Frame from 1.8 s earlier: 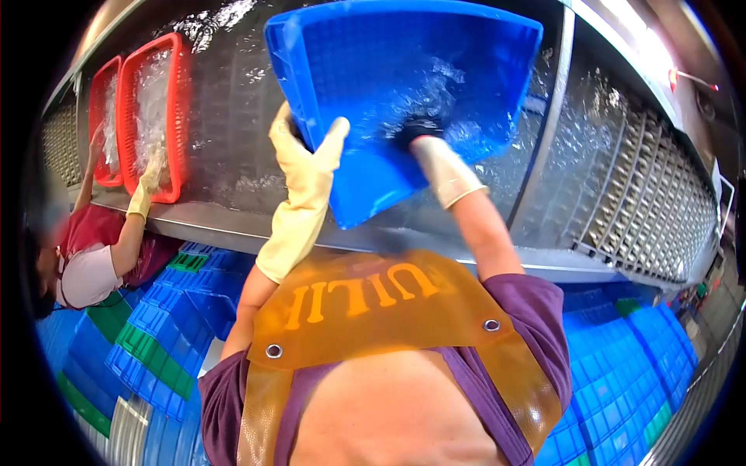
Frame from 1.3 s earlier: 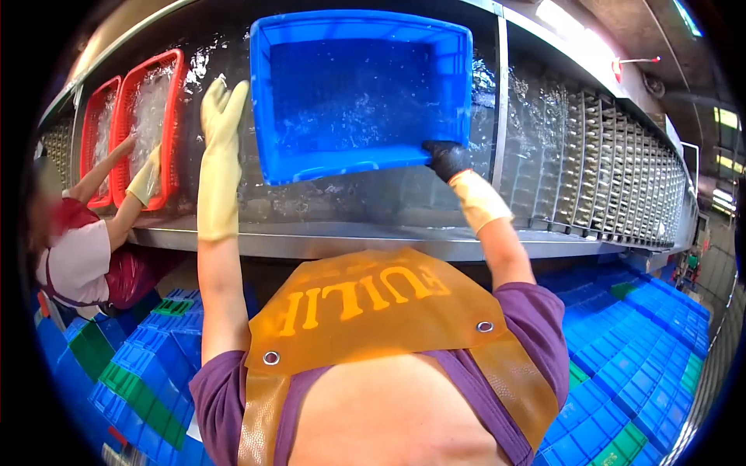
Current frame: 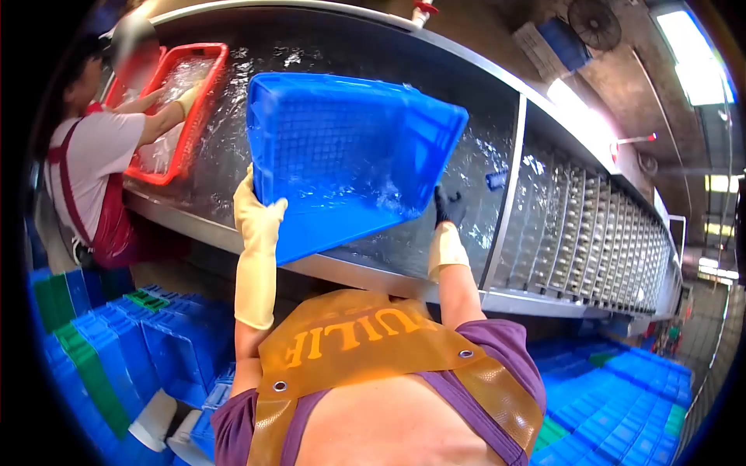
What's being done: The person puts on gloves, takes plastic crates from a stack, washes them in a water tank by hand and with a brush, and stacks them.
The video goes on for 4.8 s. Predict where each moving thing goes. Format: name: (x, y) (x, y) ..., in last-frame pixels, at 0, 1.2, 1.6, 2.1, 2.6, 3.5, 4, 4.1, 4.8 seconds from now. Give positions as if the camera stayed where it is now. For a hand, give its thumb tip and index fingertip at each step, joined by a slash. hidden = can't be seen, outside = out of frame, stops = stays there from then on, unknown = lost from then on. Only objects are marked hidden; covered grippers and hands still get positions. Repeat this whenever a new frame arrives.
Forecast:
blue plastic crate: (347, 161) outside outside outside outside outside stops
blue plastic crate: hidden (400, 452) (400, 452) (400, 452) (400, 452) (400, 453) (379, 432) (346, 416) (357, 123)
left hand: (283, 197)/(264, 167) outside outside outside/(317, 465) (285, 443)/(289, 438) (401, 437)/(409, 438) (428, 455)/(418, 458) outside (258, 226)/(225, 209)
right hand: (438, 187)/(456, 190) (228, 358)/(213, 327) outside outside outside (284, 405)/(285, 405) (303, 345)/(305, 340) (291, 339)/(296, 338) (458, 130)/(454, 110)

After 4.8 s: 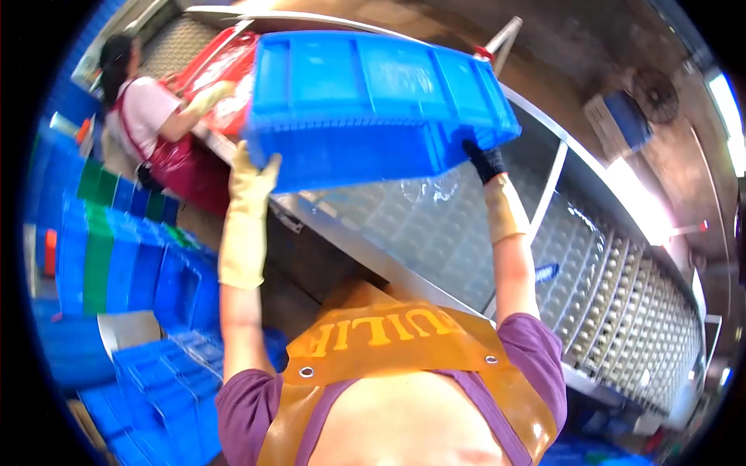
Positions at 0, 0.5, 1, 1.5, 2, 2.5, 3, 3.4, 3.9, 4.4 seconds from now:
blue plastic crate: (373, 114) (423, 172) (444, 166) (444, 170) (417, 163) (406, 140) (389, 142) (393, 152) (345, 128) (89, 355)
left hand: (277, 158)/(261, 138) (360, 141)/(353, 129) (412, 120)/(388, 111) (431, 120)/(404, 108) (353, 128)/(324, 114) (361, 158)/(328, 134) (336, 175)/(329, 172) (341, 166)/(333, 135) (220, 283)/(195, 240) (151, 435)/(148, 452)
right hand: (465, 144)/(469, 129) (465, 201)/(471, 206) (414, 132)/(415, 128) (387, 188)/(399, 189) (446, 240)/(449, 230) (453, 211)/(454, 203) (421, 177)/(425, 178) (467, 183)/(463, 192) (443, 163)/(418, 166) (133, 296)/(139, 289)

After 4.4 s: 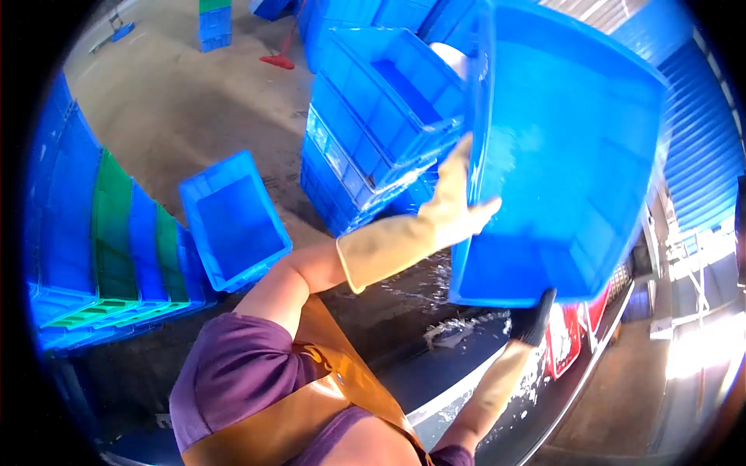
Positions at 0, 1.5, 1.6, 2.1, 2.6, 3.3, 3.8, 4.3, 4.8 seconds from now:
blue plastic crate: (554, 163) (424, 55) stops
blue plastic crate: (235, 219) (230, 208) (227, 210) (332, 266) (503, 408) (465, 464) (476, 463) (466, 465) outside
left hand: (495, 199)/(483, 149) (245, 261)/(240, 262) (217, 245)/(220, 253) (298, 251)/(287, 226) (539, 375)/(549, 330) (482, 423)/(486, 426) (491, 464)/(496, 447) outside/(499, 451) (494, 456)/(502, 437)
right hand: (552, 292)/(541, 276) (391, 326)/(389, 319) (394, 320)/(392, 312) (385, 311)/(379, 310) (474, 444)/(473, 432) outside (413, 441)/(419, 448) (415, 461)/(418, 465) (433, 429)/(443, 426)

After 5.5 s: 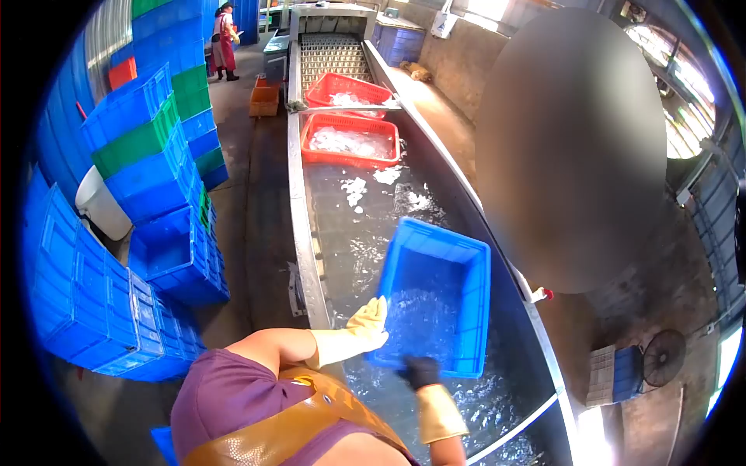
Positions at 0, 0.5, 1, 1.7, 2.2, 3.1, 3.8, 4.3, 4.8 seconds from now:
blue plastic crate: (431, 301) (429, 308) (426, 317) (459, 336) (304, 196) hidden (48, 286) stops
left hand: (386, 334)/(380, 297) (372, 327)/(356, 330) (380, 300)/(383, 269) (374, 386)/(390, 376) (203, 366)/(178, 339) unknown
right hand: (393, 376)/(403, 363) (362, 351)/(372, 358) (451, 398)/(458, 394) (457, 390)/(445, 374) (346, 340)/(327, 326) (295, 333)/(307, 312) (315, 331)/(336, 317) (319, 338)/(327, 309) (324, 339)/(335, 313)

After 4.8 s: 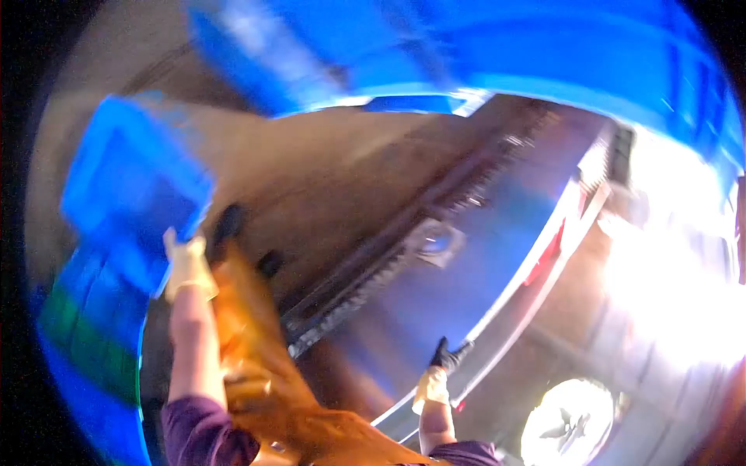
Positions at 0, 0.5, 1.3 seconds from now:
blue plastic crate: (134, 189) (148, 246) (500, 410)
left hand: (199, 256)/(183, 231) (144, 296)/(123, 279) (435, 415)/(426, 399)
right hand: (445, 339)/(471, 342) (451, 344)/(477, 348) (471, 377)/(473, 361)

